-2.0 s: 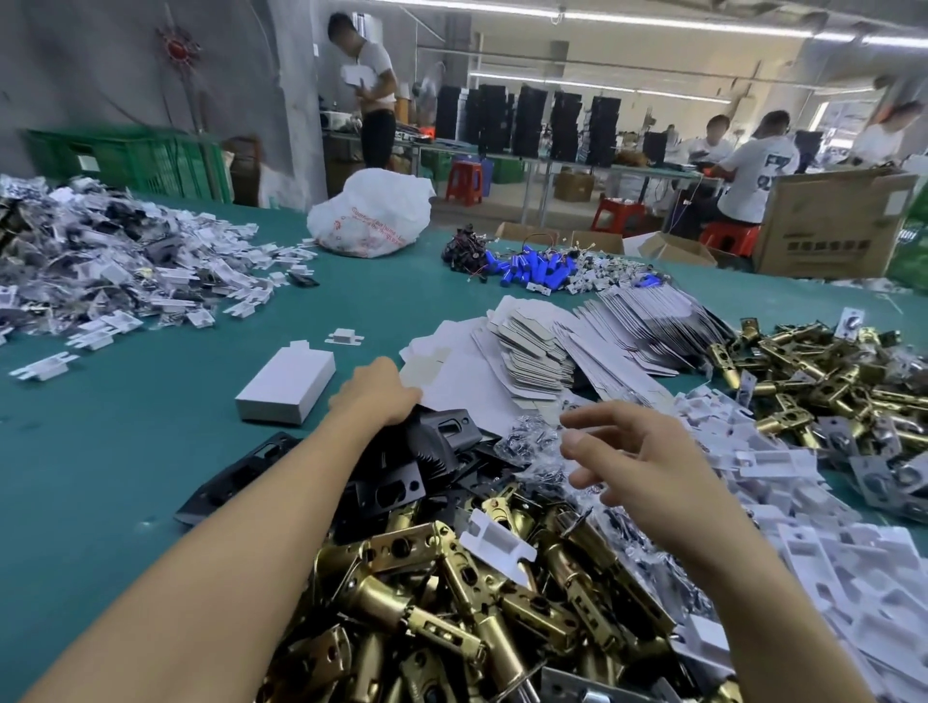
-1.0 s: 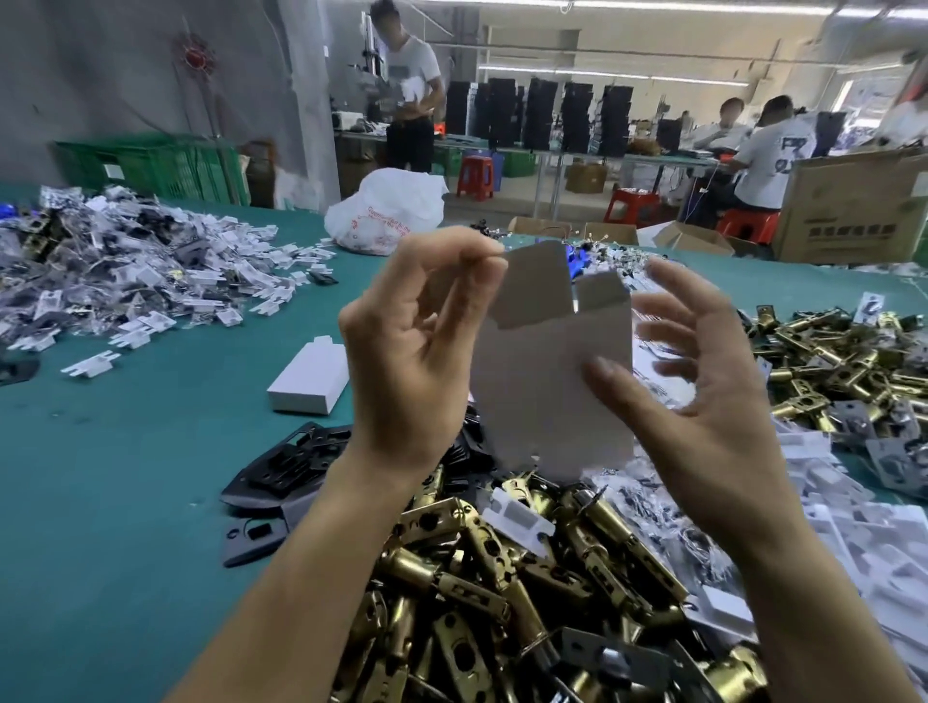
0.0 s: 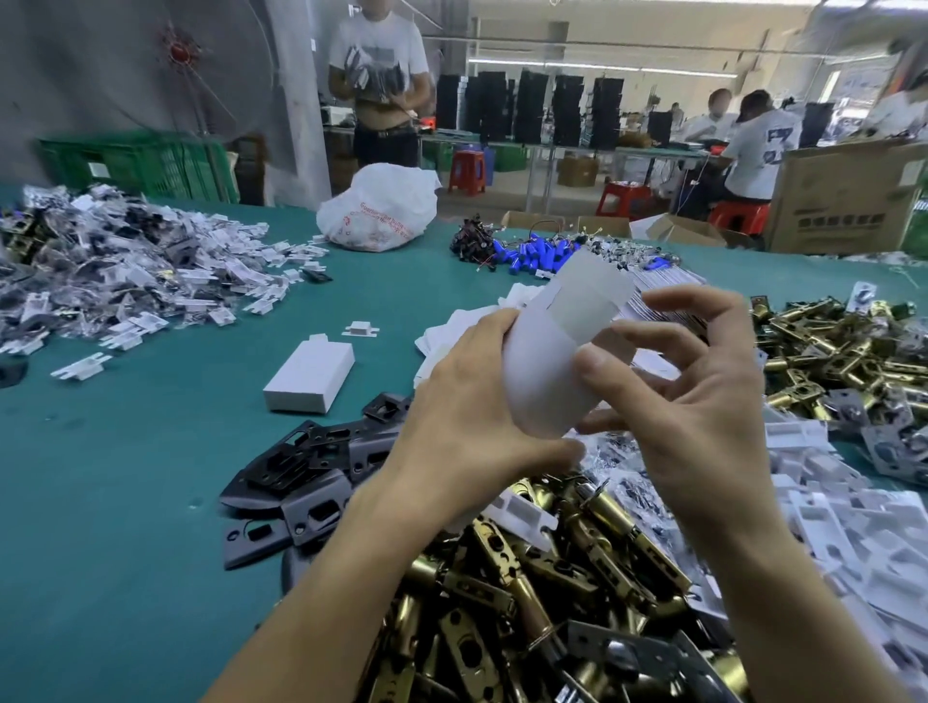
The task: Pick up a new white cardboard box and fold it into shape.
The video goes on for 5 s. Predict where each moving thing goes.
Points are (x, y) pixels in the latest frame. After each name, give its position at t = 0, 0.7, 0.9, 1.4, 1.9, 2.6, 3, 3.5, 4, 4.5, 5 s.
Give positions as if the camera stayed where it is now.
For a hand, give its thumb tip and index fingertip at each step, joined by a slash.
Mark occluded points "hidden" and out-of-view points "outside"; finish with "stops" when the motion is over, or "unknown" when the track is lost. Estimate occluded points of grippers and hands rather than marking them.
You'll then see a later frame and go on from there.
white cardboard box: (558, 362) (590, 404) (603, 426) (609, 346) (585, 392) (578, 428) (590, 415) (585, 434) (591, 436) (591, 442) (585, 446)
left hand: (590, 451)/(538, 320) (591, 500)/(574, 322) (621, 525)/(596, 343) (665, 417)/(584, 276) (649, 397)/(572, 311) (586, 351)/(575, 329) (596, 349)/(567, 312) (589, 411)/(558, 320) (608, 423)/(589, 309) (615, 396)/(596, 317) (589, 389)/(592, 344)
right hand: (578, 354)/(638, 305) (619, 392)/(623, 362) (597, 431)/(622, 371) (688, 283)/(714, 262) (605, 362)/(606, 314) (623, 363)/(597, 336) (644, 347)/(658, 266) (667, 317)/(632, 333) (641, 348)/(641, 313) (648, 350)/(627, 328) (633, 404)/(609, 340)

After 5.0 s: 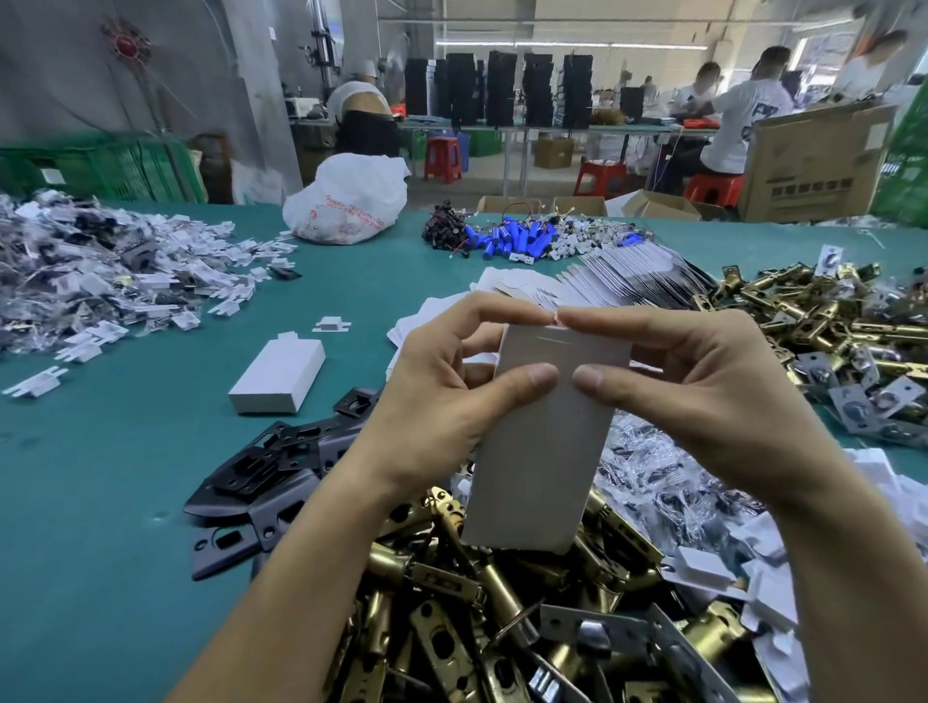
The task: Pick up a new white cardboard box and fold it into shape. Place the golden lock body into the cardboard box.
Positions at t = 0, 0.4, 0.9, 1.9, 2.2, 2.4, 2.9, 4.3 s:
white cardboard box: (544, 428) (525, 427) (494, 335) (513, 359) (490, 323) (469, 323) (486, 345) (487, 344)
golden lock body: (618, 528) (618, 528) (618, 528) (618, 528) (618, 528) (598, 512) (553, 479) (567, 459)
small white plastic insert: (493, 502) (493, 502) (493, 502) (493, 502) (493, 502) (493, 502) (519, 513) (587, 510)
left hand: (546, 369)/(547, 322) (528, 351)/(528, 312) (449, 258)/(418, 251) (525, 434)/(503, 299) (535, 372)/(475, 297) (523, 350)/(457, 281) (534, 353)/(480, 326) (529, 393)/(480, 305)
right hand: (587, 381)/(561, 317) (573, 369)/(578, 327) (517, 397)/(515, 326) (539, 385)/(543, 372) (558, 368)/(586, 328) (576, 497)/(594, 495) (531, 493)/(521, 472) (579, 490)/(567, 457)

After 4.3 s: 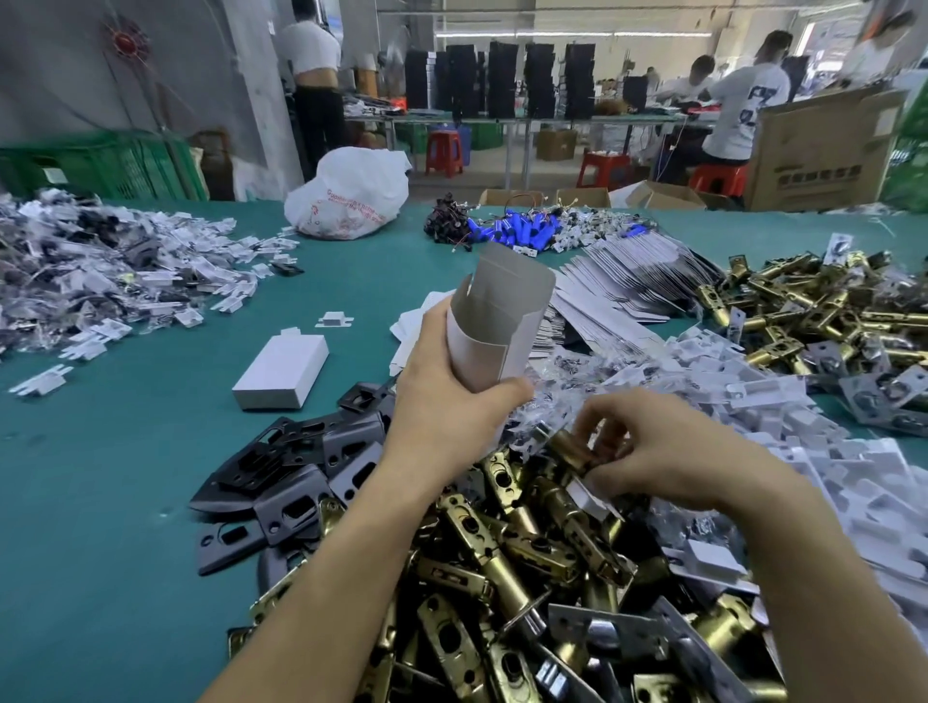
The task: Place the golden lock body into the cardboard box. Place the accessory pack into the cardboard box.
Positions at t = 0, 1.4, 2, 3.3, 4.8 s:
white cardboard box: (490, 336) (558, 364) (465, 334) (489, 335) (506, 332)
golden lock body: (573, 452) (599, 315) hidden hidden hidden
clear plastic accessory pack: hidden hidden (625, 388) (627, 331) hidden
left hand: (533, 386)/(483, 298) (589, 419)/(544, 306) (526, 345)/(457, 310) (571, 393)/(482, 325) (544, 376)/(477, 318)
right hand: (585, 483)/(573, 450) (552, 313)/(586, 310) (653, 377)/(614, 379) (632, 313)/(618, 325) (504, 350)/(541, 325)

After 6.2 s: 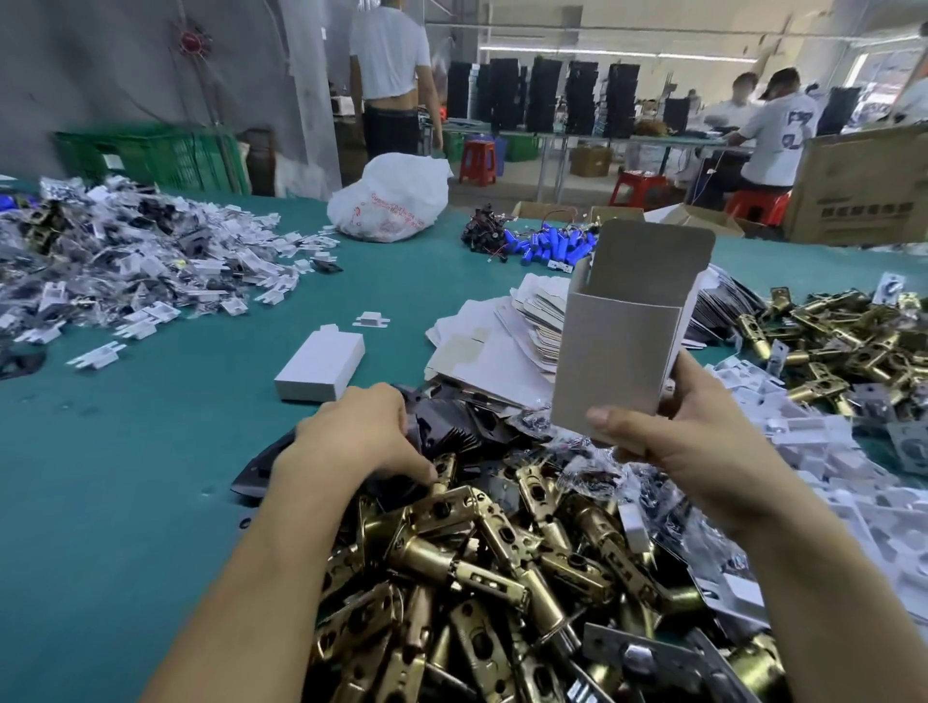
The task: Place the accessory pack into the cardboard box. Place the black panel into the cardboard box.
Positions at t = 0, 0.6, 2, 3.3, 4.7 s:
white cardboard box: (616, 351) (608, 365) (560, 408) (559, 413) (549, 402)
black panel: hidden (458, 370) (554, 326) hidden hidden
left hand: (440, 482)/(402, 444) (459, 355)/(449, 353) (547, 302)/(561, 306) (564, 339)/(579, 358) (591, 446)/(573, 394)
right hand: (587, 421)/(608, 356) (584, 428)/(601, 364) (555, 479)/(543, 402) (550, 473)/(541, 400) (673, 403)/(668, 402)

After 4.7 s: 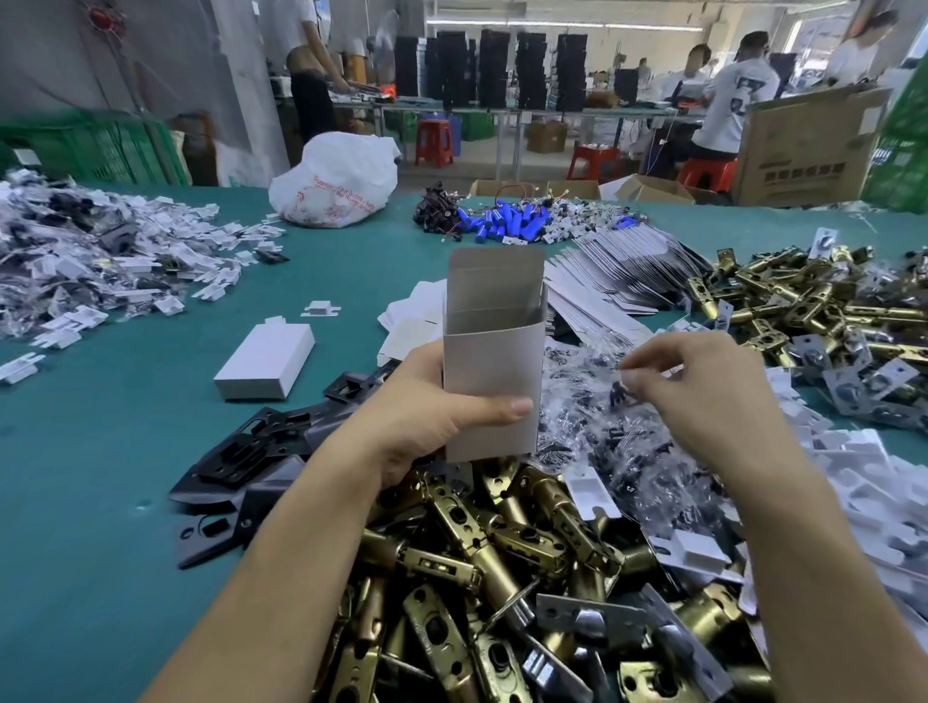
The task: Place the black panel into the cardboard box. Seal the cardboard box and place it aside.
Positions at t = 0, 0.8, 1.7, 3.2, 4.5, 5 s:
white cardboard box: (493, 377) (516, 388) (509, 378) (514, 397) (511, 401) (511, 408)
clear plastic accessory pack: (624, 391) (523, 322) hidden hidden hidden hidden
left hand: (536, 417)/(519, 366) (544, 444)/(526, 399) (535, 398)/(536, 368) (513, 345)/(490, 314) (482, 319)/(495, 309) (521, 362)/(498, 339)
right hand: (620, 368)/(614, 367) (536, 286)/(531, 286) (512, 368)/(501, 331) (541, 336)/(553, 290) (530, 327)/(526, 319) (533, 372)/(526, 339)

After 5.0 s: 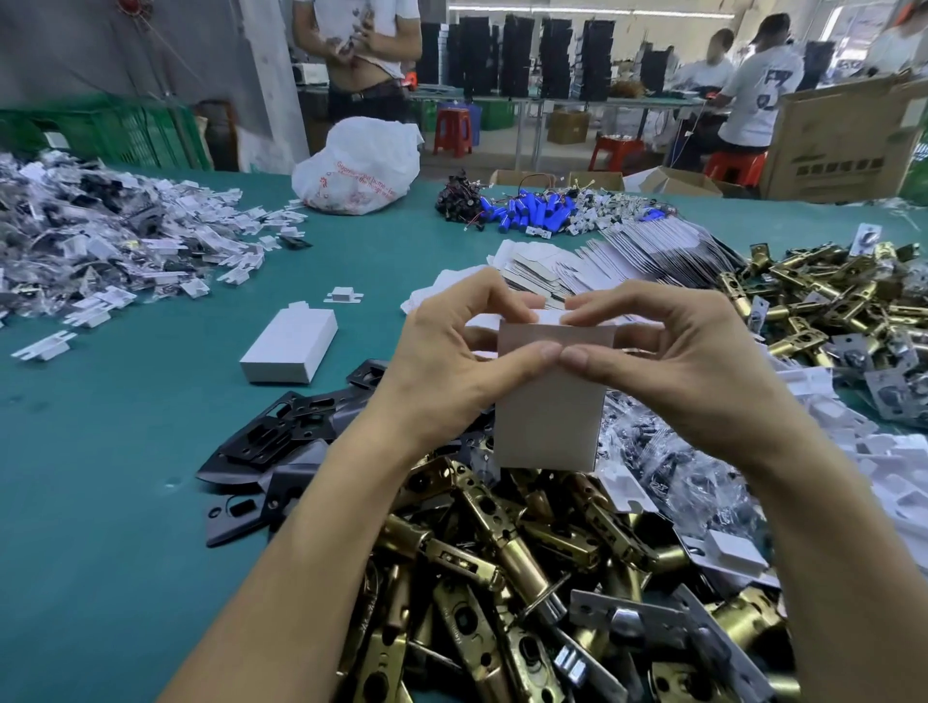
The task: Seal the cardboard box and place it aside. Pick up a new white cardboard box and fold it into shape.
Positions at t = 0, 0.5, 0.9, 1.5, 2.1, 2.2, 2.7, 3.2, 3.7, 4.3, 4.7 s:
white cardboard box: (551, 397) (554, 387) (576, 313) (348, 322) (359, 326) (338, 337) stops
flat white cardboard box: hidden hidden hidden (470, 333) (470, 333) (470, 333) (481, 333) (478, 332) (486, 324) (478, 342) (485, 346)
left hand: (557, 350)/(534, 326) (561, 347)/(555, 309) (561, 363)/(549, 352) (330, 312)/(305, 328) (359, 331)/(366, 325) (407, 331)/(414, 322) (442, 333)/(404, 330) (432, 336)/(418, 343) (429, 300)/(419, 311) (424, 355)/(407, 346) (440, 346)/(417, 360)
right hand: (573, 361)/(564, 327) (579, 345)/(582, 307) (631, 275)/(644, 255) (552, 327)/(545, 307) (553, 354)/(547, 351) (541, 378)/(539, 381) (534, 380)/(533, 383) (535, 378)/(531, 380) (539, 378)/(535, 380) (542, 375)/(540, 374) (543, 375)/(541, 374)

